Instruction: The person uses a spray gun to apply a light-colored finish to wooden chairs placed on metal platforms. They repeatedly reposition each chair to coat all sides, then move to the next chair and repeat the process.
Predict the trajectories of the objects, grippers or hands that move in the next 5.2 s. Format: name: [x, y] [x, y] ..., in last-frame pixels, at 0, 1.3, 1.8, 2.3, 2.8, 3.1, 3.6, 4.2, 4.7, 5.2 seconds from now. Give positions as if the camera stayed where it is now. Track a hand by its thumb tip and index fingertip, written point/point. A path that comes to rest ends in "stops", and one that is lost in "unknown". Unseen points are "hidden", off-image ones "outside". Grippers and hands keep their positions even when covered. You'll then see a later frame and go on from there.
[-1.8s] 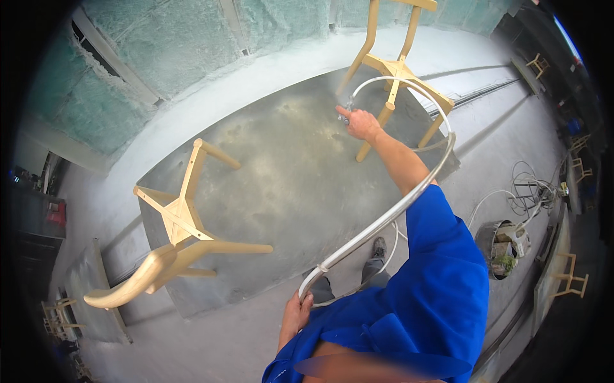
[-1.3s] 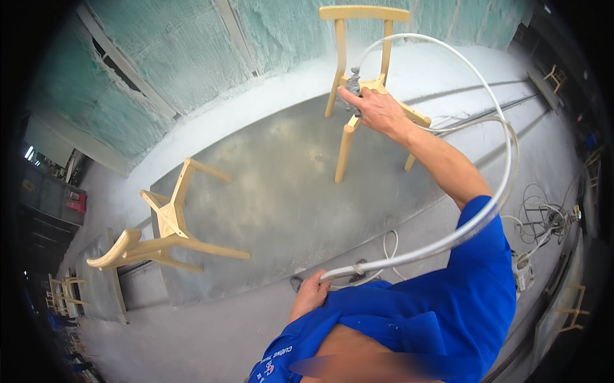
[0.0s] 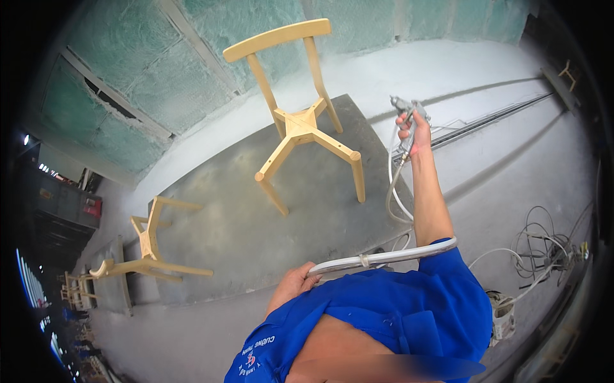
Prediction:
silver spray gun: [407, 113] [260, 31] [351, 30] [402, 140] [417, 192] [407, 231] [348, 233] [332, 207] [354, 212] [335, 262]
white spray gun hose: [393, 256] [338, 199] [388, 289] [387, 278] [396, 279] [384, 308] [320, 342] [302, 304] [296, 308] [259, 339]
left hand: [318, 275]/[319, 273] [290, 296]/[290, 294] [303, 304]/[307, 300] [309, 307]/[308, 301] [329, 311]/[325, 305] [317, 321]/[314, 313] [260, 350]/[257, 343] [251, 333]/[248, 325] [245, 324]/[244, 317] [222, 334]/[227, 328]
right hand: [414, 110]/[406, 110] [223, 4]/outside [331, 24]/[337, 29] [402, 134]/[398, 134] [414, 187]/[413, 186] [405, 226]/[406, 225] [348, 231]/[347, 226] [339, 207]/[331, 205] [355, 212]/[354, 209] [333, 260]/[343, 255]

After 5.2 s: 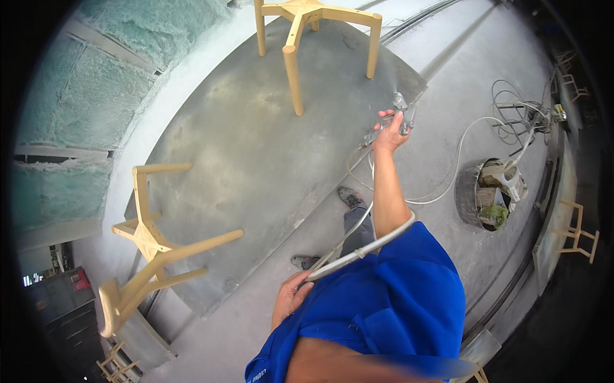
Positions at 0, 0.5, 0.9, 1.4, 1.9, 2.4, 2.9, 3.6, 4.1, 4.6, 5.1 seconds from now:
silver spray gun: [397, 115] [387, 159] [292, 237] [204, 257] [153, 211] [182, 229] [158, 205] [169, 177] [148, 179] [203, 195] [202, 181]
white spray gun hose: [369, 249] [357, 231] [338, 178] [245, 280] [210, 280] [221, 296] [206, 282] [208, 253] [199, 257] [221, 281] [219, 266]
light wooden chair frame: [150, 239] [150, 239] [150, 239] [118, 209] [106, 185] [94, 194] [94, 179] [100, 172] [104, 169] [104, 163] [100, 157]
left hand: [312, 286]/[312, 273] [205, 279]/[196, 287] [166, 282]/[164, 279] [126, 236]/[128, 236] [144, 239]/[135, 239] [133, 231]/[122, 230] [115, 214]/[109, 212] [107, 199]/[105, 197] [107, 197]/[105, 195] [107, 199]/[105, 196] [115, 207]/[109, 204]
right hand: [397, 112]/[400, 107] [383, 157]/[389, 146] [294, 243]/[274, 231] [202, 265]/[202, 247] [150, 211]/[151, 208] [177, 227]/[180, 223] [158, 201]/[155, 202] [161, 179]/[169, 166] [142, 183]/[147, 167] [195, 196]/[209, 187] [195, 182]/[209, 170]

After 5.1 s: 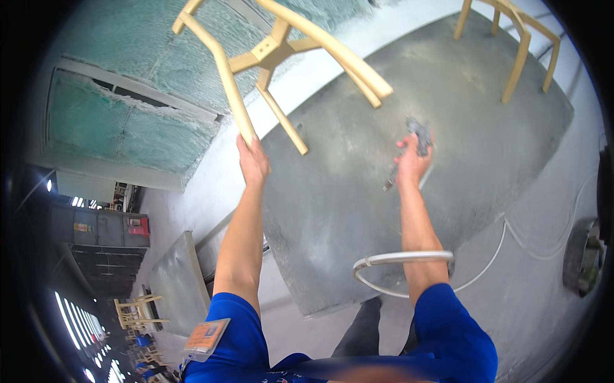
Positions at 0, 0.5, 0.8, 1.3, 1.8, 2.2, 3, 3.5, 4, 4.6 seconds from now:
silver spray gun: [416, 138] outside outside [193, 37] [125, 53] hidden [543, 134] [428, 50] [429, 17] [432, 17]
white spray gun hose: [401, 257] [487, 127] [484, 177] [394, 190] [317, 259] hidden hidden [505, 133] [544, 124] [552, 126]
light wooden chair frame: [271, 51] [259, 42] [245, 48] [234, 61] [241, 61] [265, 61] [296, 120] stops
left hand: [255, 136]/[243, 133] [271, 149]/[254, 144] [275, 135]/[257, 131] [302, 120]/[280, 116] [317, 121]/[290, 118] [328, 161]/[315, 162] [363, 210]/[360, 217] [527, 236]/[508, 231] [546, 230]/[546, 229] [554, 239]/[552, 235]
right hand: [412, 134]/[425, 127] outside outside [192, 51]/[177, 31] [135, 56]/[105, 55] unknown

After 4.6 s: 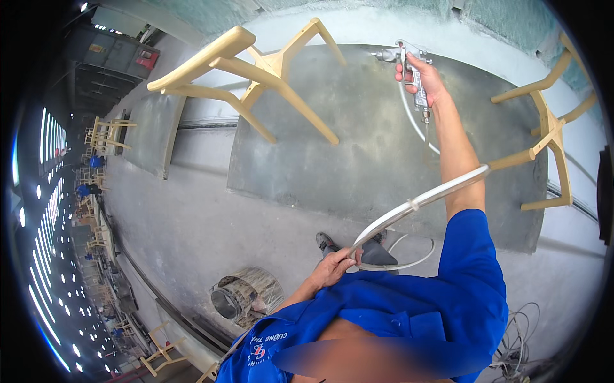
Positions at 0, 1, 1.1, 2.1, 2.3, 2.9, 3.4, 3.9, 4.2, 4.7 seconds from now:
silver spray gun: [409, 63] [415, 160] [414, 162] [293, 226] [295, 217] [289, 200] [289, 201] [230, 184] [176, 184] [106, 174]
white spray gun hose: [417, 202] [386, 234] [382, 238] [247, 263] [249, 257] [243, 258] [247, 229] [229, 212] [186, 257] [156, 258]
left hand: [356, 261]/[360, 259] [315, 255]/[324, 247] [311, 252]/[320, 245] [212, 245]/[217, 240] [206, 250]/[211, 245] [203, 253]/[206, 246] [191, 237]/[195, 230] [187, 211]/[192, 205] [190, 211]/[193, 207] [182, 219]/[183, 218]
right hand: [405, 55]/[397, 60] [420, 152]/[410, 149] [421, 159]/[410, 153] [292, 230]/[292, 219] [296, 216]/[296, 210] [290, 202]/[287, 194] [288, 196]/[289, 194] [229, 194]/[227, 175] [187, 200]/[168, 178] [110, 177]/[107, 162]

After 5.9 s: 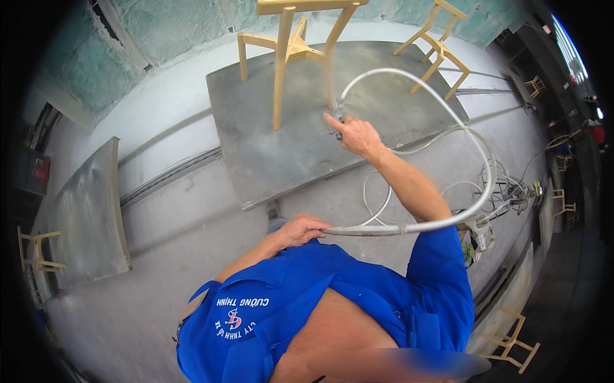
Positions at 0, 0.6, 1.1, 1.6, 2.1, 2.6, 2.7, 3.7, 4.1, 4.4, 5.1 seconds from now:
silver spray gun: [337, 123] [369, 152] [348, 174] [372, 135] [409, 107] [402, 72] [388, 87] [456, 36] [513, 4] [525, 1] [524, 8]
white spray gun hose: [417, 228] [443, 128] [432, 146] [448, 124] [461, 106] [427, 142] [413, 140] [468, 112] [501, 101] [516, 100] [528, 100]
light wooden chair frame: [296, 48] [296, 48] [295, 58] [250, 91] [294, 74] [311, 42] stops
left hand: [321, 236]/[331, 229] [245, 106]/[246, 103] [238, 49]/[242, 48] [181, 136]/[180, 132] [300, 148]/[286, 150] [389, 150]/[388, 147] [402, 174]/[404, 176] [434, 145]/[432, 147] [453, 7]/[463, 2] unknown
right hand: [345, 137]/[326, 115] [368, 162]/[361, 138] [347, 185]/[344, 161] [372, 146]/[365, 125] [408, 112]/[403, 96] [402, 70]/[398, 69] [389, 81]/[386, 82] [456, 37]/[451, 33] [514, 1]/outside unknown

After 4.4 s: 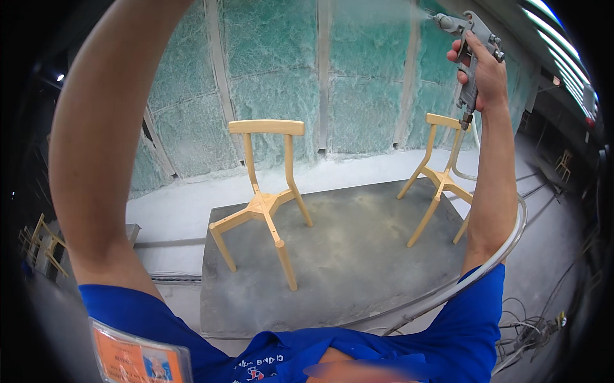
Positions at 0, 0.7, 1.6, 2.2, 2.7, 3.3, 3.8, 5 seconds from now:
silver spray gun: [472, 43] [455, 61] [428, 45] [408, 49] [371, 42] [389, 205] [367, 205] [359, 278]
white spray gun hose: [475, 276] [478, 290] [471, 305] [442, 338] [394, 382] [409, 314] [393, 295] [372, 327]
right hand: [467, 34]/[458, 37] outside outside outside outside [387, 196]/[384, 197] [368, 201]/[362, 201] [357, 273]/[353, 277]

